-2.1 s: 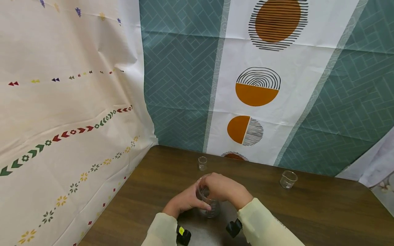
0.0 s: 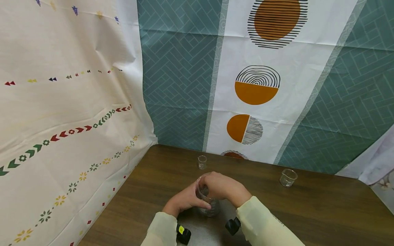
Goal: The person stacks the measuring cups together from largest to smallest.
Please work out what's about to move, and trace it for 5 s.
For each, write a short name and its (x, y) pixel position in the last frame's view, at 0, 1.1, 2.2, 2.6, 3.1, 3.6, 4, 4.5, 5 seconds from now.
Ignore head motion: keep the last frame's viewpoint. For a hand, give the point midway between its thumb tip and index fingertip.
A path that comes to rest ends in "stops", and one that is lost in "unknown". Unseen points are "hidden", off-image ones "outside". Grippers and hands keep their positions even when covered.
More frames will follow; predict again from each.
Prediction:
right hand: (202, 197) (201, 199) (202, 200) (202, 199) (203, 198) (206, 194) (207, 193) (209, 191) (215, 188)

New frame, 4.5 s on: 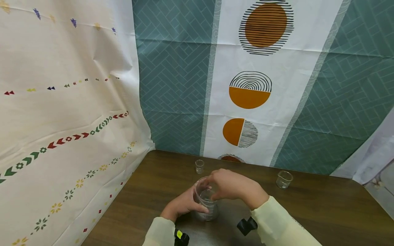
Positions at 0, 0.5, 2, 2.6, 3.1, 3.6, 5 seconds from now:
right hand: (206, 193) (212, 191) (230, 182) (238, 179) (244, 178) (249, 177) (266, 169)

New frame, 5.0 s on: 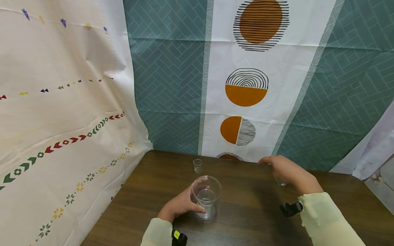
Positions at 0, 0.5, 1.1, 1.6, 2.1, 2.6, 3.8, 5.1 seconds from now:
right hand: (263, 168) (266, 170) (269, 171) (273, 169) (276, 169) (278, 171) (281, 173) (281, 174)

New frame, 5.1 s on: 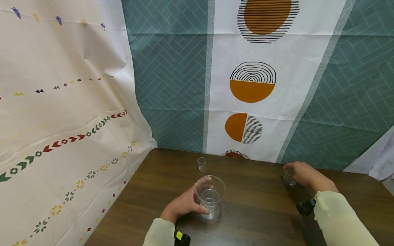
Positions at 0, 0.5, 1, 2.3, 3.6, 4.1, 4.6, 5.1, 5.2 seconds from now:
small wide clear glass beaker: (290, 177) (290, 178) (291, 178) (286, 179) (277, 182) (273, 185) (269, 186) (264, 188) (263, 188)
right hand: (289, 173) (288, 174) (289, 174) (283, 176) (271, 180) (269, 182) (264, 184) (259, 186) (258, 186)

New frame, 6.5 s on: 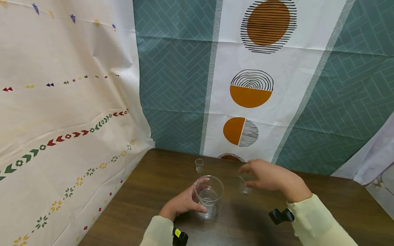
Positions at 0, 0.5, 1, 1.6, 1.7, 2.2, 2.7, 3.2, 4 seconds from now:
small wide clear glass beaker: (246, 183) (240, 181) (236, 180) (230, 179) (229, 179) (222, 180) (215, 184) (212, 187) (208, 192)
right hand: (240, 181) (234, 178) (230, 177) (224, 176) (223, 176) (217, 177) (210, 181) (207, 184) (204, 189)

